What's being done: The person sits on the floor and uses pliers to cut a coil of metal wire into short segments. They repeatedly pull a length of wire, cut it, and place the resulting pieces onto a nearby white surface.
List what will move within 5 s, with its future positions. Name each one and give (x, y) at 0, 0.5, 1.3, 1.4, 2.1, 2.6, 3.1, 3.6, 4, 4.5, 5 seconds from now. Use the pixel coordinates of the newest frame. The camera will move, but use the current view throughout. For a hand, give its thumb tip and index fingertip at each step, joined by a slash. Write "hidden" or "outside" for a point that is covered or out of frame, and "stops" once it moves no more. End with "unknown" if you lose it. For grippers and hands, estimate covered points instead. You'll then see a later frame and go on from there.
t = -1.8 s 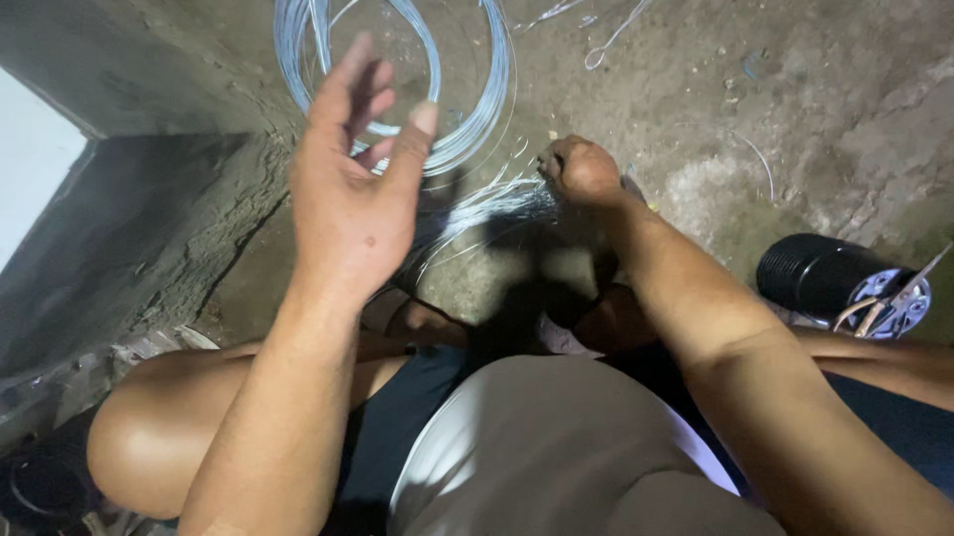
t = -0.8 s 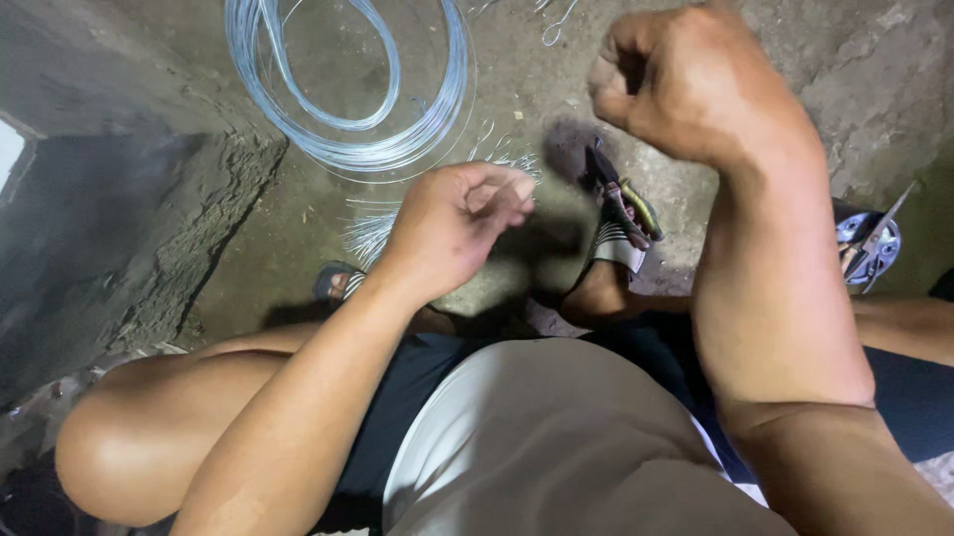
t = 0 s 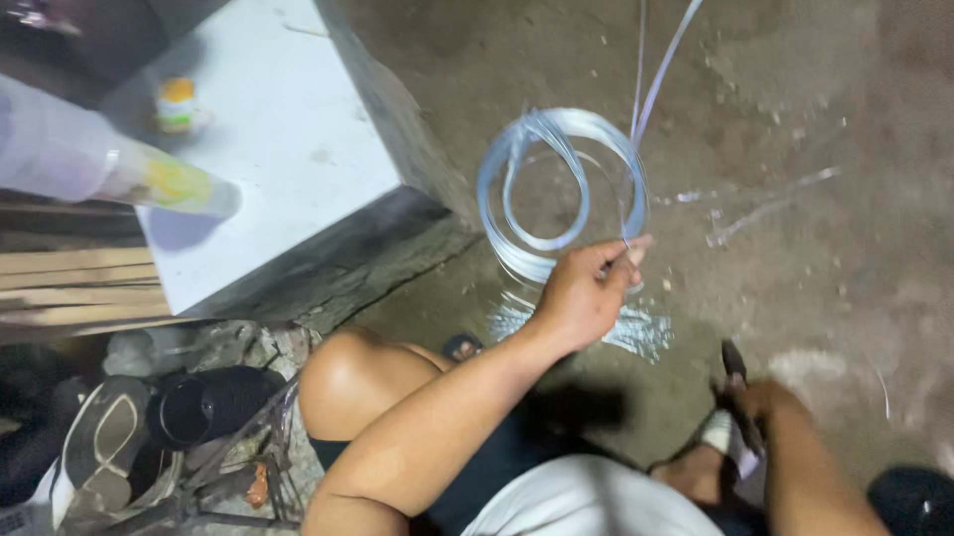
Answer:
pliers with yellow and pink handles: (741, 395) (756, 391) (800, 283) (808, 295) (738, 352) (701, 355) (689, 384) (705, 367) (698, 363) (708, 371) (730, 371)
thin wire strands with looped end: (637, 141) (617, 158) (751, 193) (777, 203) (724, 251) (712, 257) (713, 262) (706, 267) (704, 265) (694, 274) (715, 283)
left hand: (635, 261)/(648, 245) (647, 259)/(657, 242) (700, 308)/(718, 296) (705, 315)/(719, 305) (658, 297)/(662, 281) (644, 298)/(646, 283) (641, 294)/(645, 280) (637, 298)/(645, 277) (645, 298)/(650, 281) (641, 302)/(642, 294) (647, 314)/(651, 306)
right hand: (732, 374)/(759, 374) (737, 384)/(756, 399) (726, 324)/(740, 302) (729, 329)/(744, 305) (716, 382)/(714, 367) (686, 389)/(690, 370) (693, 415)/(668, 409) (688, 404)/(688, 403) (683, 397)/(685, 379) (697, 401)/(716, 382) (746, 402)/(756, 379)

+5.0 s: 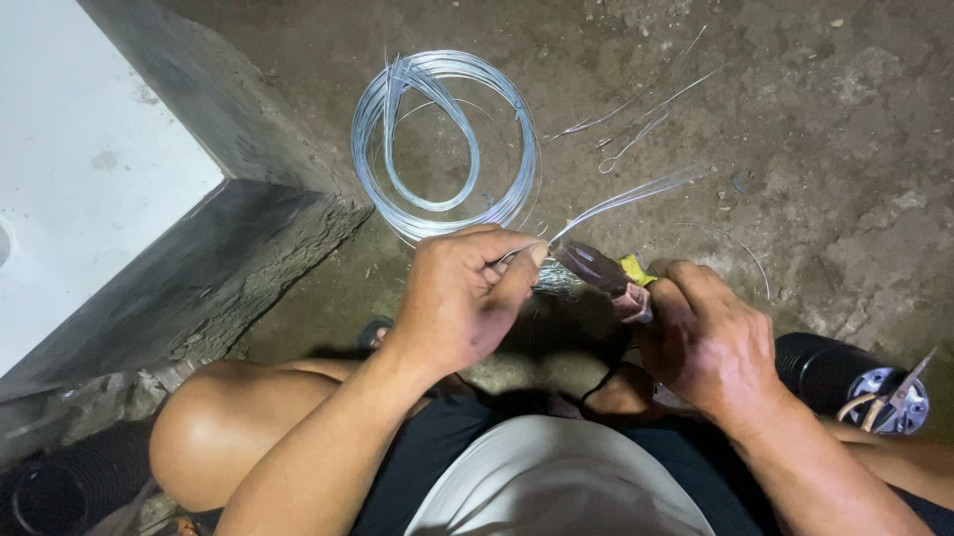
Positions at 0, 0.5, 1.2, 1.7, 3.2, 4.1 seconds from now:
pliers with yellow and pink handles: (625, 287) (621, 298) (603, 301) (614, 294) (606, 295) (607, 299)
thin wire strands with looped end: (599, 207) (607, 213) (612, 195) (620, 161) (623, 155) (592, 207)
left hand: (540, 260)/(542, 248) (540, 263)/(553, 271) (535, 256)/(553, 270) (553, 249)/(555, 242) (545, 258)/(542, 237) (545, 252)/(545, 232)
right hand: (647, 317)/(652, 294) (633, 327)/(626, 294) (593, 336)/(595, 300) (606, 326)/(608, 303) (598, 338)/(596, 321) (607, 339)/(602, 323)

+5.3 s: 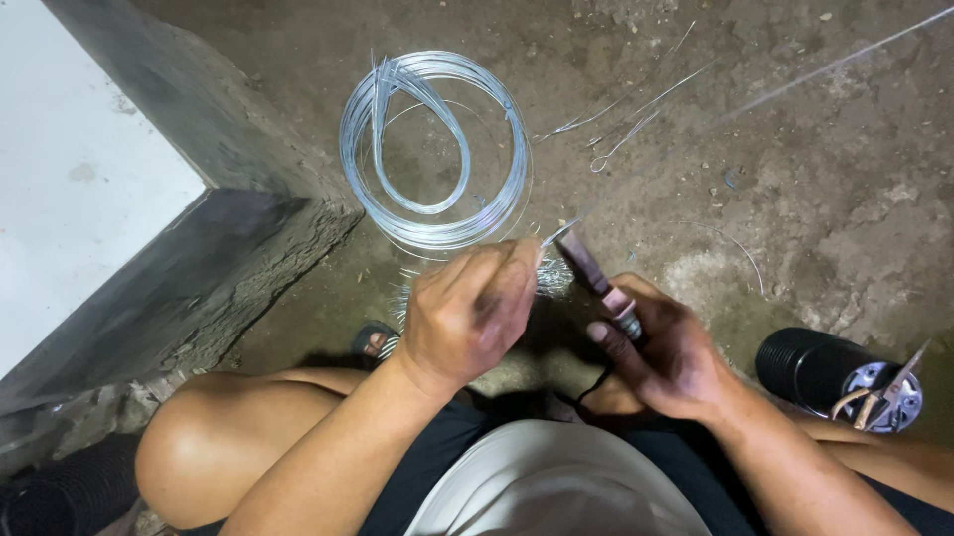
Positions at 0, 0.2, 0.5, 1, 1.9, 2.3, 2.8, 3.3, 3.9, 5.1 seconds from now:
pliers with yellow and pink handles: (608, 295) (598, 298) (596, 297) (598, 295) (602, 289) (625, 247) (650, 303) hidden hidden hidden
thin wire strands with looped end: (574, 222) (585, 209) (578, 213) (579, 208) (602, 172) (613, 165) (642, 156) (665, 161) (660, 175) (625, 120)
left hand: (527, 269)/(532, 238) (529, 267)/(532, 238) (527, 264)/(531, 237) (527, 261)/(530, 244) (537, 249)/(553, 248) (543, 246)/(565, 232) (555, 254)/(568, 248) (569, 288)/(583, 291) (557, 276)/(570, 281) (467, 184)/(462, 158)
right hand: (595, 330)/(587, 310) (585, 338)/(578, 307) (586, 336)/(580, 306) (589, 329)/(589, 293) (599, 323)/(602, 309) (619, 273)/(626, 253) (657, 327)/(664, 304) (592, 253)/(577, 253) (579, 243)/(568, 242) (544, 231)/(536, 216)

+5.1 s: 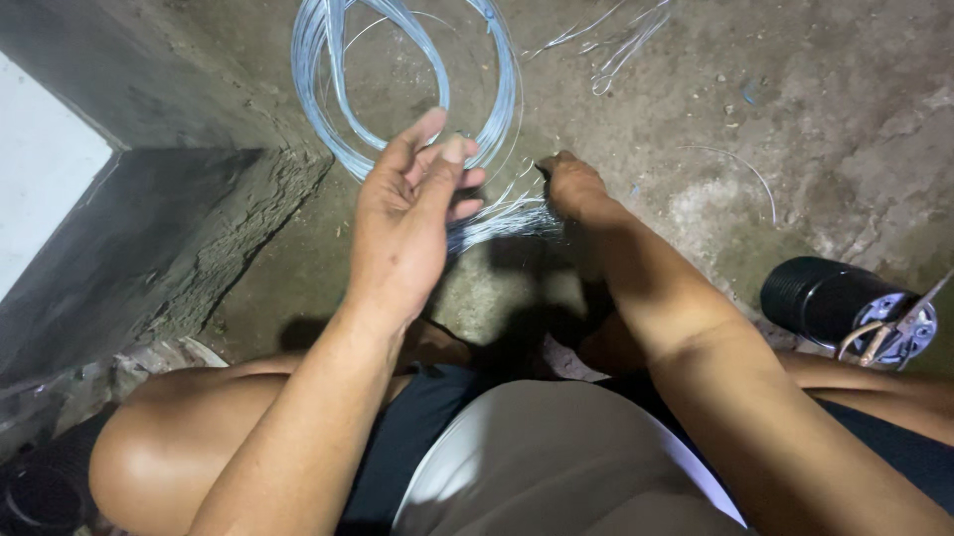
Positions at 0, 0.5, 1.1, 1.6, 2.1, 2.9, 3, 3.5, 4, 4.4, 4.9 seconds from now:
pliers with yellow and pink handles: hidden (666, 293) (666, 293) (666, 293) (666, 293) (663, 247) (670, 229) (681, 328) (632, 359) (653, 419) (646, 431)
thin wire strands with looped end: hidden (583, 167) (464, 92) (516, 92) (538, 129) (580, 75) (573, 68) (641, 101) (645, 110) (642, 105) (639, 115)
left hand: (455, 150)/(448, 114) (519, 219)/(526, 200) (521, 177)/(535, 161) (530, 195)/(543, 175) (525, 206)/(522, 185) (554, 199)/(565, 184) (555, 203)/(565, 183) (524, 227)/(526, 204) (525, 237)/(523, 217) (518, 242)/(526, 207) (522, 238)/(519, 214)
right hand: (549, 181)/(540, 164) (607, 150)/(605, 146) (554, 231)/(545, 208) (547, 193)/(552, 200) (615, 221)/(654, 203) (660, 240)/(668, 237) (669, 226)/(667, 208) (643, 294)/(656, 309) (609, 312)/(605, 310) (610, 314)/(602, 287) (607, 314)/(602, 280)

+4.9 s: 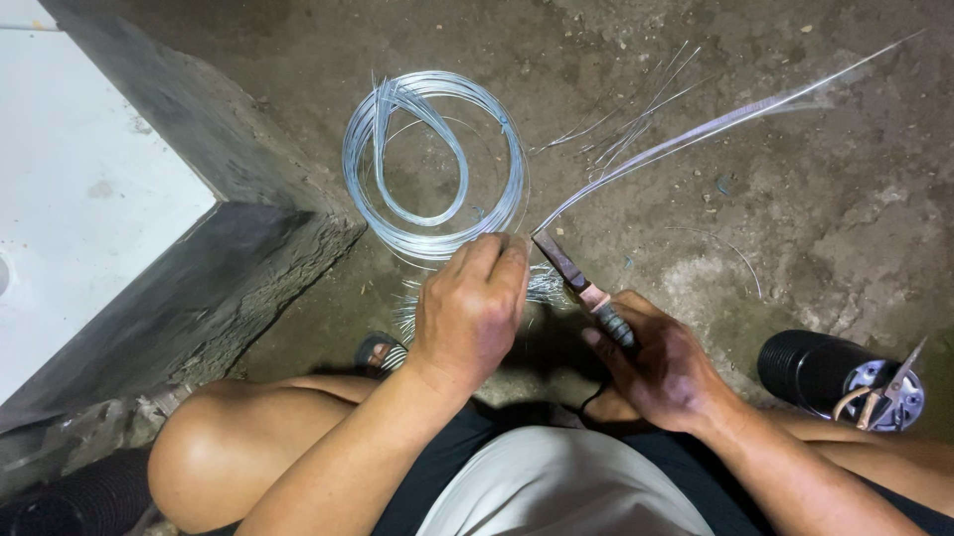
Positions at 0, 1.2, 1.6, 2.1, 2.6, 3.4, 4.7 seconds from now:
pliers with yellow and pink handles: (586, 293) (592, 296) (590, 294) (597, 298) (596, 301) (605, 306) (597, 282)
thin wire strands with looped end: (611, 176) (617, 168) (614, 165) (620, 166) (625, 169) (638, 189) (582, 179)
left hand: (521, 261)/(519, 242) (532, 252)/(540, 247) (536, 249)/(545, 246) (537, 251)/(550, 252) (533, 253)/(552, 256) (545, 269)/(564, 277) (541, 254)/(540, 244)
right hand: (591, 339)/(588, 311) (595, 338)/(589, 315) (591, 341)/(581, 320) (596, 338)/(592, 316) (597, 334)/(590, 307) (625, 333)/(595, 296) (601, 317)/(595, 286)

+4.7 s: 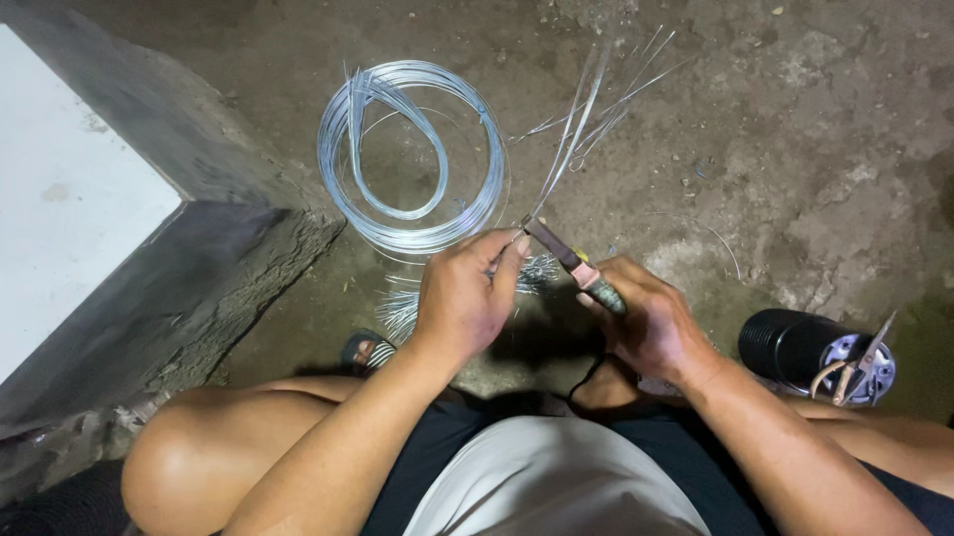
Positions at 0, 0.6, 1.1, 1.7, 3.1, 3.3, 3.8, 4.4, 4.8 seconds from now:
pliers with yellow and pink handles: (580, 270) (620, 257) (615, 286) (633, 295) (633, 295) (633, 295) (633, 295) (633, 295) (617, 289)
thin wire strands with looped end: (560, 164) (579, 178) (578, 190) (578, 230) (593, 119) (593, 119) hidden hidden hidden
thin wire strands with looped end: hidden hidden hidden hidden hidden hidden hidden (496, 129) (540, 148)
left hand: (523, 245)/(522, 235) (538, 249)/(543, 238) (531, 252)/(543, 259) (549, 270)/(551, 275) (506, 209)/(493, 181) (498, 211)/(490, 190) (506, 190)/(525, 208) (503, 199)/(509, 199) (525, 205)/(536, 200)
right hand: (586, 305)/(578, 275) (620, 283)/(630, 266) (624, 309)/(631, 298) (553, 251)/(546, 253) (518, 233)/(516, 224) (530, 202)/(532, 195) (578, 167)/(572, 161) (604, 265)/(622, 264) (625, 316)/(642, 292)

